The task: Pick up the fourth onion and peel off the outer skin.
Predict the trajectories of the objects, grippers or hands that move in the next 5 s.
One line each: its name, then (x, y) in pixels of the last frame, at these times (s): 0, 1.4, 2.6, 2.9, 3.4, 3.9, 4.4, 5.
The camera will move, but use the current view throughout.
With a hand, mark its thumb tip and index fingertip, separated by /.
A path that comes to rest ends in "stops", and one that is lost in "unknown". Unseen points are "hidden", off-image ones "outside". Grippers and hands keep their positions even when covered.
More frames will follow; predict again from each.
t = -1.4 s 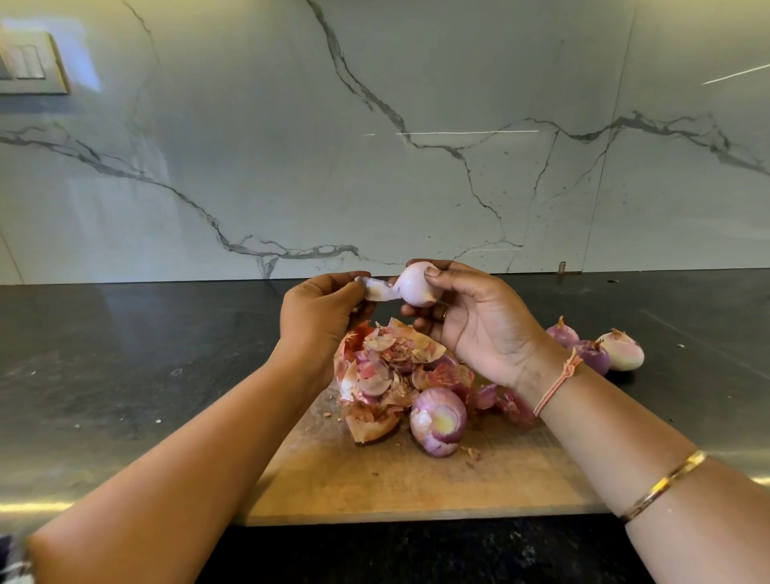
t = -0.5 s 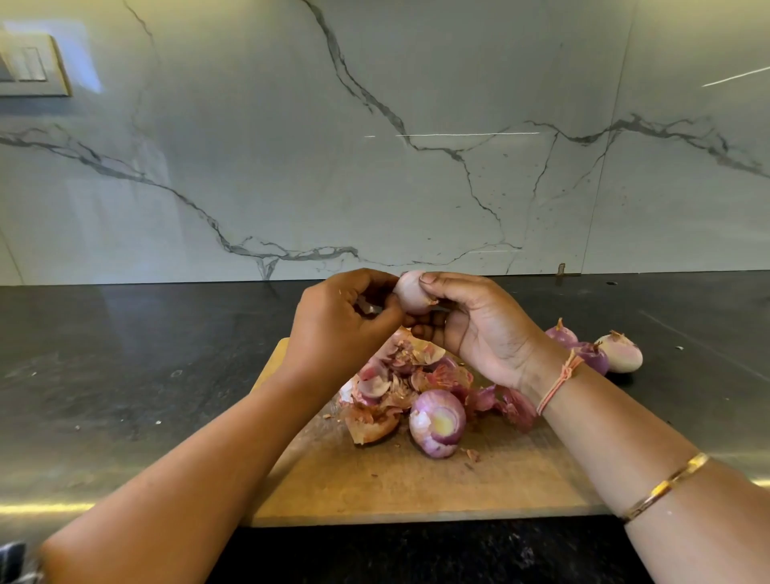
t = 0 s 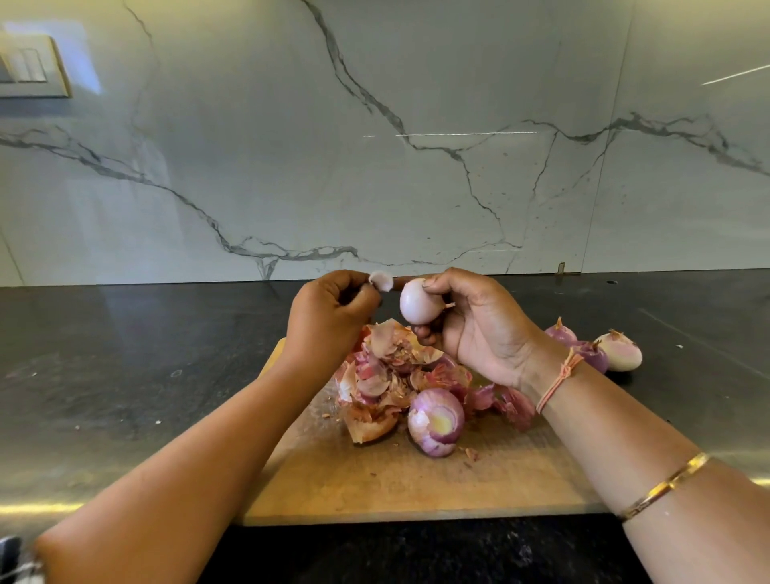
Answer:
left hand: (371, 283)/(383, 290) (390, 295)/(400, 286) (399, 292)/(407, 278) (393, 291)/(401, 286) (392, 292)/(403, 290) (389, 280)/(393, 259) (392, 289)/(399, 283) (381, 289)/(393, 285)
right hand: (421, 285)/(400, 291) (394, 315)/(394, 264) (411, 279)/(417, 278) (407, 281)/(423, 285) (411, 282)/(418, 290) (415, 282)/(417, 269) (385, 307)/(399, 285) (393, 309)/(404, 285)

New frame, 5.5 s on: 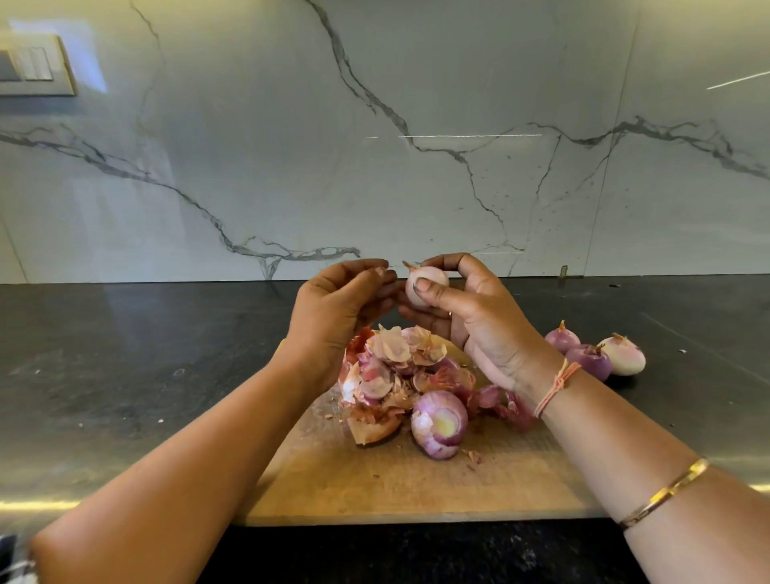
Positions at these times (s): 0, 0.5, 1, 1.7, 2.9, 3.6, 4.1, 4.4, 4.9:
small pale pink onion: (426, 287) (417, 294) (421, 302) (407, 294) (423, 293) (411, 298) (402, 291) (411, 292) (408, 294)
left hand: (382, 273)/(390, 267) (391, 287)/(397, 283) (394, 292)/(403, 290) (382, 290)/(390, 290) (396, 285)/(402, 281) (387, 290)/(395, 286) (378, 288)/(384, 289) (381, 288)/(377, 277) (382, 291)/(359, 272)
right hand: (413, 284)/(420, 268) (391, 308)/(397, 279) (411, 288)/(408, 293) (386, 309)/(400, 252) (408, 287)/(416, 280) (408, 291)/(401, 289) (392, 307)/(397, 274) (401, 300)/(401, 275) (397, 298)/(393, 280)

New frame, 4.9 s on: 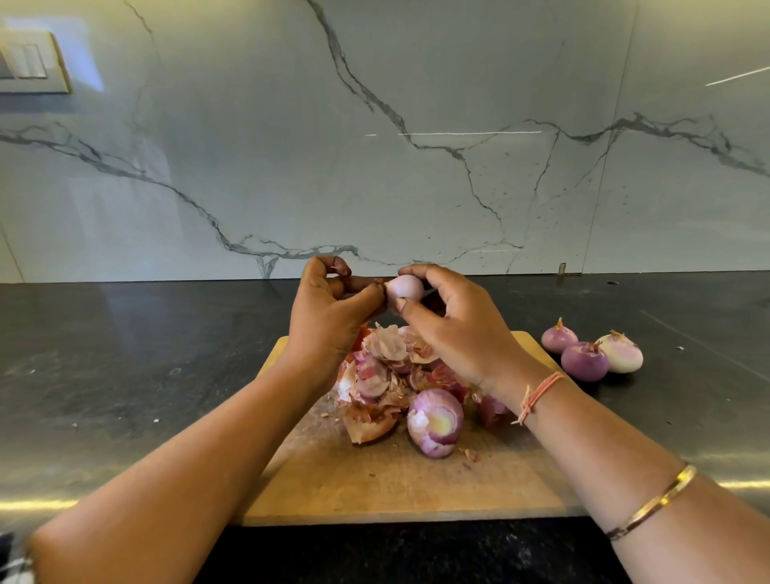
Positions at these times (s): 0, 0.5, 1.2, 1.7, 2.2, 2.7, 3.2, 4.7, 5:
small pale pink onion: (404, 291) (408, 287) (425, 293) (423, 291) (411, 293) (432, 282) (413, 291) (418, 289) (408, 297)
left hand: (378, 289)/(355, 269) (384, 286)/(364, 265) (377, 288)/(354, 273) (390, 285)/(399, 270) (381, 285)/(394, 281) (369, 282)/(382, 285) (387, 290)/(396, 285) (384, 286)/(383, 311) (393, 297)/(376, 286)
right hand: (393, 296)/(389, 278) (391, 301)/(392, 272) (427, 269)/(407, 290) (423, 266)/(413, 288) (415, 271)/(399, 291) (439, 267)/(409, 276) (402, 306)/(408, 275) (414, 294)/(408, 267) (399, 305)/(396, 286)

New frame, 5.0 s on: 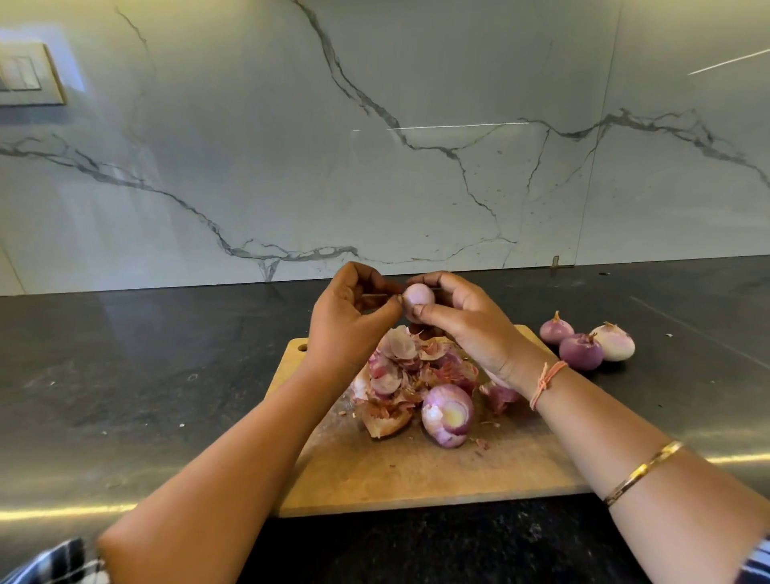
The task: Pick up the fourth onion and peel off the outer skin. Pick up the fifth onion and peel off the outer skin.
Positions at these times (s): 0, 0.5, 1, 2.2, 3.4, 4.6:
small pale pink onion: (417, 300) (418, 296) (524, 274) (615, 364) stops
larger purple onion: (448, 415) (448, 415) (448, 415) (448, 415) (441, 304) (419, 284)
left hand: (401, 300)/(386, 289) (379, 296)/(371, 283) (386, 294)/(386, 285) (369, 298)/(380, 292) (354, 279)/(359, 265) (385, 302)/(391, 267)
right hand: (408, 307)/(404, 289) (414, 304)/(410, 280) (504, 267)/(515, 268) (606, 360)/(611, 331) (428, 299)/(421, 283) (416, 275)/(417, 269)

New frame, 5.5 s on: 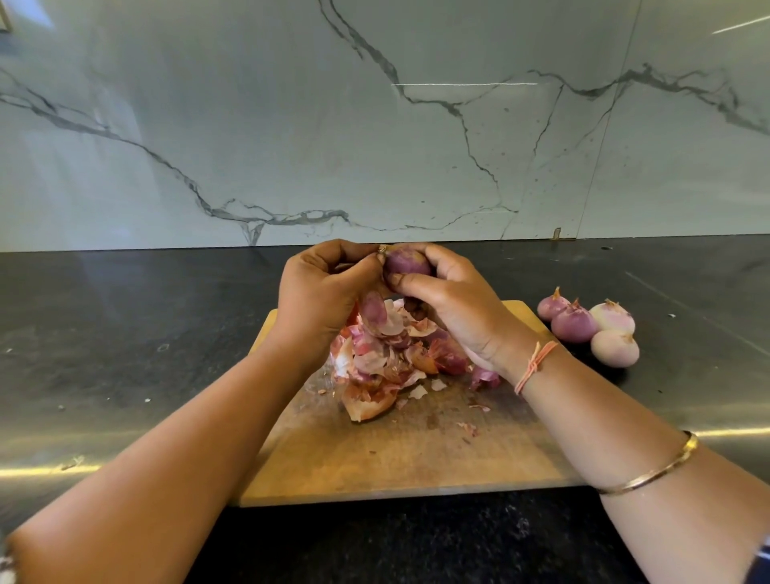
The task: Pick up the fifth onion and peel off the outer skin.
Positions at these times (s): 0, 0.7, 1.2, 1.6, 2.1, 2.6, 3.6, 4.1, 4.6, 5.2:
left hand: (378, 257)/(383, 258) (377, 249)/(363, 223) (368, 250)/(354, 225) (370, 250)/(353, 224) (358, 252)/(338, 232) (377, 253)/(387, 243) (372, 254)/(380, 256) (348, 242)/(357, 251) (377, 255)/(385, 254) (369, 258)/(375, 260)
right hand: (387, 281)/(376, 259) (391, 268)/(396, 262) (386, 271)/(382, 264) (389, 267)/(379, 262) (414, 251)/(387, 265) (401, 258)/(393, 258) (413, 259)/(401, 263) (401, 269)/(402, 239) (388, 290)/(400, 249) (379, 294)/(401, 255)

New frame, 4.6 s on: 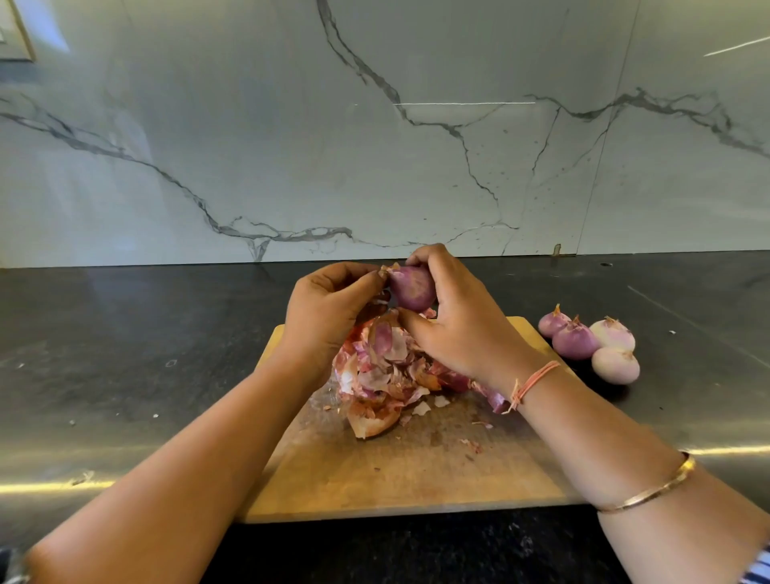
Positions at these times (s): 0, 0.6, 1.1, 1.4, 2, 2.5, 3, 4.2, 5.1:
right hand: (392, 308)/(404, 268) (384, 312)/(405, 274) (403, 283)/(388, 267) (412, 277)/(390, 272) (395, 288)/(396, 273) (384, 297)/(397, 277) (386, 294)/(398, 276) (397, 282)/(390, 270) (418, 277)/(398, 277)

